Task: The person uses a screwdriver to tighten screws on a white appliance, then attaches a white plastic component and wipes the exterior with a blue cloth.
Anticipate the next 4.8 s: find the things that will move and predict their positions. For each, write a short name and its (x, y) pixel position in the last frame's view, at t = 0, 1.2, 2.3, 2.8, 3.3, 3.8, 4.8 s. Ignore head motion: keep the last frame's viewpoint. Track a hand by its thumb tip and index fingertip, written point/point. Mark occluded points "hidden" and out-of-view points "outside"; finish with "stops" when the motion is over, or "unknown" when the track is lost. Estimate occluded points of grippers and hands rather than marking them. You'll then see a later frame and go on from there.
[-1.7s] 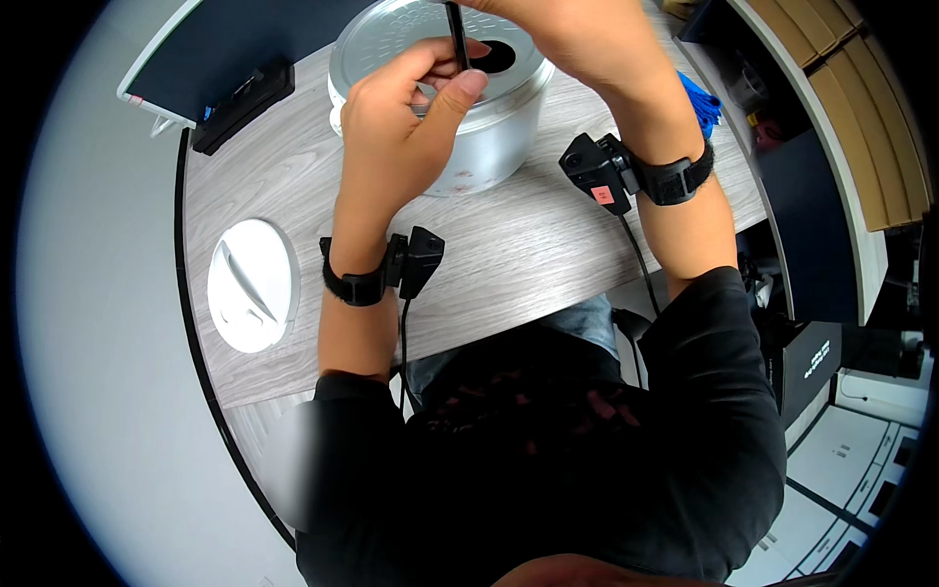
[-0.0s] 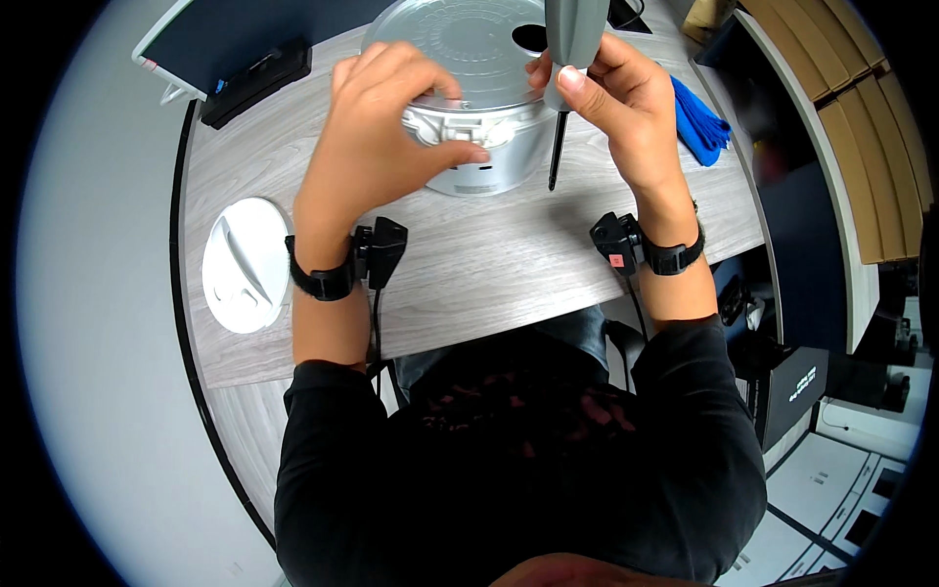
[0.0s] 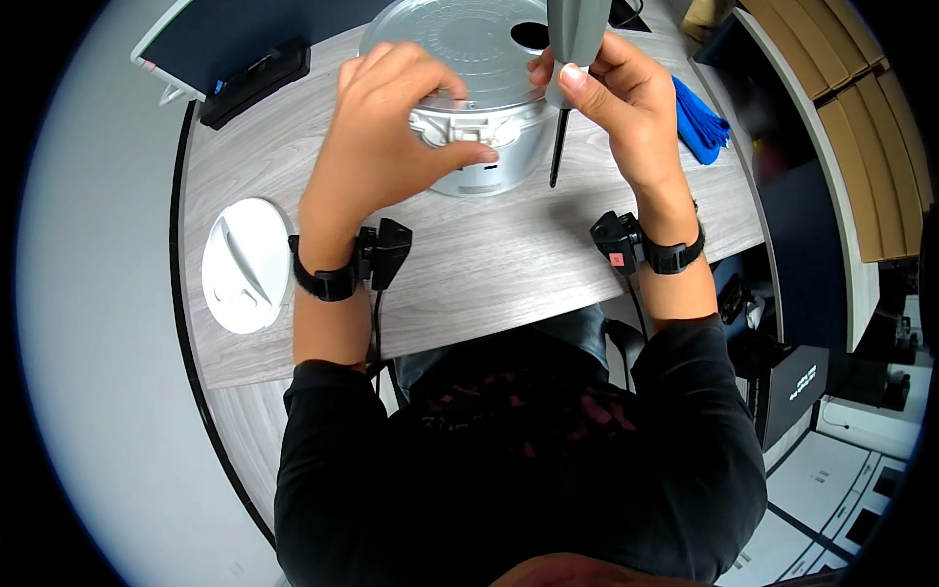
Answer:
gray-handled screwdriver: (569, 73) (708, 168) (676, 149) (678, 158) (673, 152) (634, 78) outside
small silver screw: hidden (633, 189) (633, 189) (614, 206) (618, 207) (573, 187) (474, 80)
left hand: (479, 157)/(457, 104) (617, 195)/(622, 177) (590, 169)/(590, 165) (601, 204)/(602, 189) (604, 201)/(600, 195) (540, 183)/(548, 174) (481, 88)/(475, 55)
right hand: (550, 70)/(537, 61) (702, 154)/(699, 150) (675, 138)/(678, 130) (677, 147)/(679, 143) (675, 135)/(676, 129) (668, 20)/(651, 1) outside

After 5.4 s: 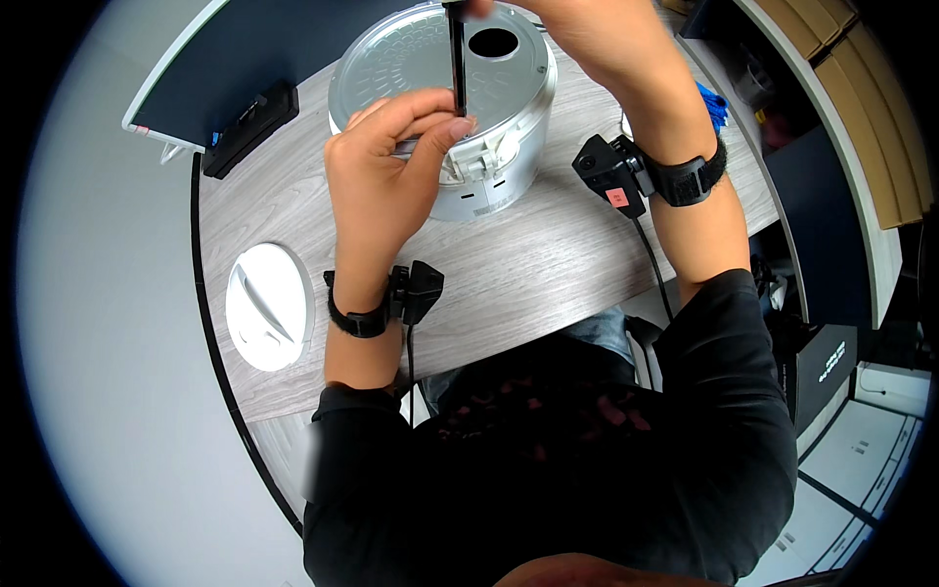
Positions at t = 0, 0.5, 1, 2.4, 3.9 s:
gray-handled screwdriver: (455, 12) (459, 22) (448, 47) (461, 66) (414, 18)
small silver screw: (462, 119) (466, 132) hidden hidden (462, 138)
left hand: (466, 121)/(458, 105) (454, 122)/(459, 100) (464, 122)/(462, 92) (474, 106)/(469, 89) (471, 98)/(468, 97)
right hand: outside outside (361, 13)/outside (375, 28)/outside (418, 17)/outside

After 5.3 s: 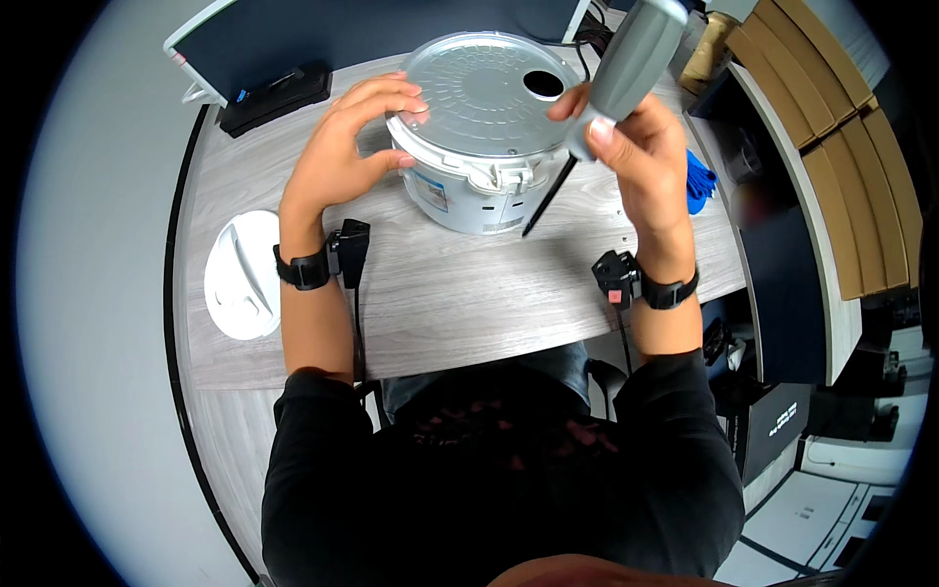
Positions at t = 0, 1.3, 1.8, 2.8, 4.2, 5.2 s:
gray-handled screwdriver: (599, 117) (712, 195) (704, 201) (692, 202) (606, 30) (579, 42)
small silver screw: hidden (624, 236) (624, 236) (621, 237) (541, 135) (550, 142)
left hand: (414, 166)/(426, 113) (607, 242)/(613, 228) (597, 220)/(600, 199) (605, 240)/(606, 233) (531, 140)/(532, 110) (535, 149)/(539, 125)
right hand: (576, 128)/(567, 101) (705, 185)/(704, 178) (697, 194)/(696, 191) (685, 196)/(684, 192) outside (573, 16)/outside

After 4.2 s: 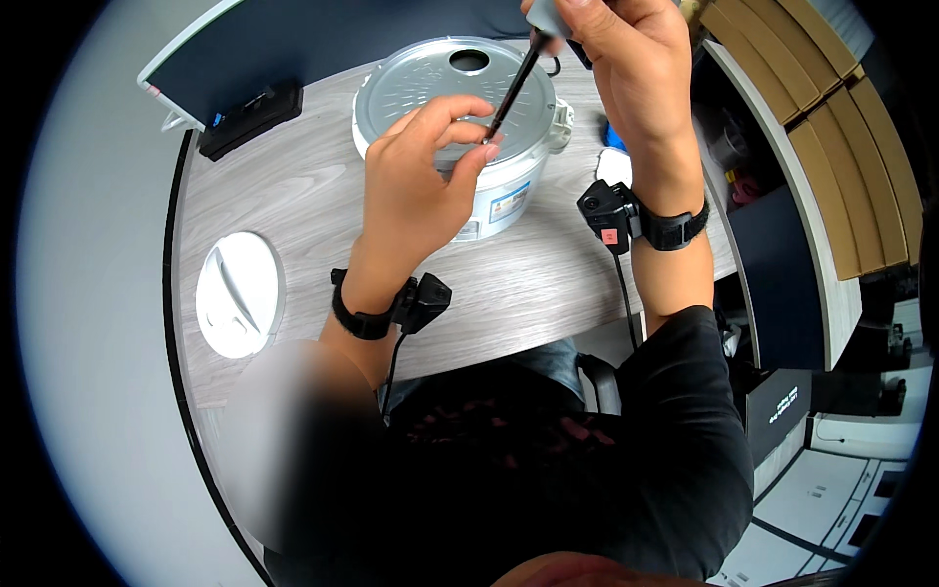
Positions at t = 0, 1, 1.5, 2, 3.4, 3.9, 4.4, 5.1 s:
gray-handled screwdriver: (546, 22) (519, 39) (513, 26) (536, 38) (509, 41) (522, 46) (530, 41) (523, 54)
left hand: (488, 144)/(486, 114) (494, 153)/(495, 129) (500, 158)/(494, 137) (498, 146)/(496, 139) (508, 143)/(501, 136) (513, 145)/(497, 138) (513, 143)/(504, 139) (509, 142)/(506, 139)
right hand: outside (507, 12)/outside (481, 52)/(480, 10) (522, 43)/(463, 26) (473, 68)/(454, 40) (466, 81)/(499, 54) (512, 64)/(506, 9) (510, 73)/(464, 40)

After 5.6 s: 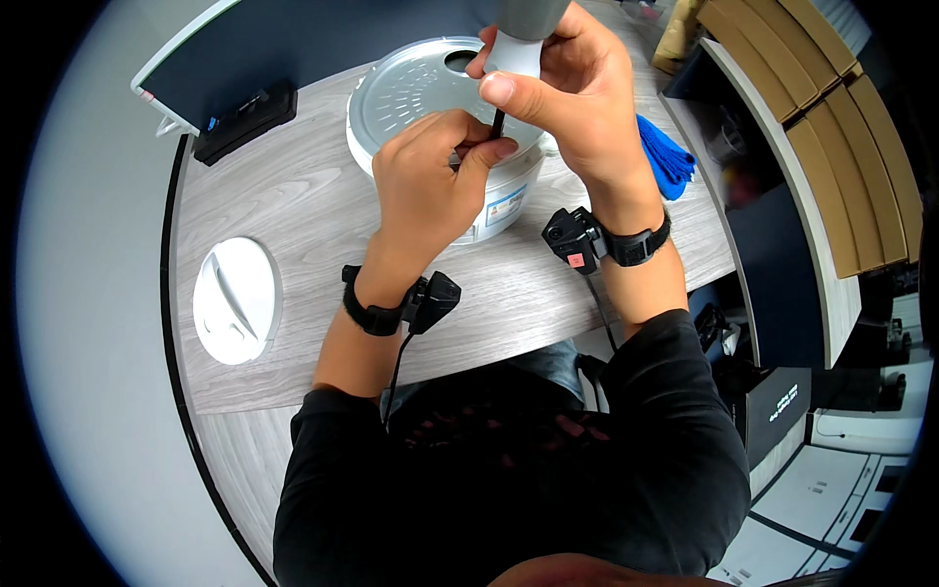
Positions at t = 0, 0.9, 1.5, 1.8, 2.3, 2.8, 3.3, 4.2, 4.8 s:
white rice cooker: (448, 138) (448, 138) (463, 141) (474, 135) (463, 134) stops
gray-handled screwdriver: (515, 51) (518, 35) (576, 122) (594, 113) (668, 171) (677, 198) (669, 199) (611, 184) (582, 181)
small silver screw: hidden hidden hidden (592, 220) (592, 220) (592, 220) (576, 228) (532, 251) (510, 258)
left hand: (509, 141)/(487, 146) (466, 179)/(465, 105) (416, 187)/(398, 144) (461, 188)/(434, 150) (553, 262)/(562, 235) (579, 221)/(574, 206) (571, 227)/(572, 227) (526, 254)/(533, 234) (504, 257)/(512, 237)
right hand: (472, 86)/(476, 41) (517, 24)/(497, 3) (563, 131)/(540, 121) (584, 114)/(563, 100) (660, 162)/(650, 151) (665, 194)/(660, 187) (661, 196)/(653, 188) (615, 177)/(607, 149) (574, 187)/(565, 153)

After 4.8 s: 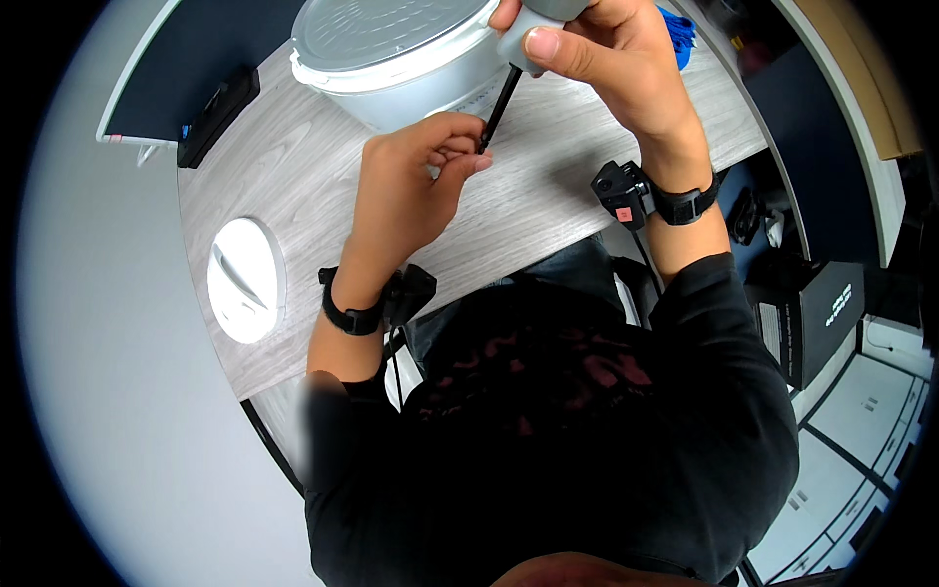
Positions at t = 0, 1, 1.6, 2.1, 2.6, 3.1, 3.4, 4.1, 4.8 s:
gray-handled screwdriver: (528, 38) outside outside outside outside outside outside outside outside
small silver screw: (481, 153) (400, 42) (391, 44) (384, 43) (384, 46) (381, 47) (381, 46) (385, 48) (389, 49)
left hand: (482, 156)/(483, 131) (408, 51)/(400, 22) (414, 54)/(403, 22) (414, 27)/(401, 22) (405, 23)/(416, 15) (409, 23)/(412, 17) (417, 29)/(418, 13) (418, 28)/(423, 23) (406, 22)/(419, 21)
right hand: (518, 45)/(500, 15) outside outside outside outside outside outside outside outside

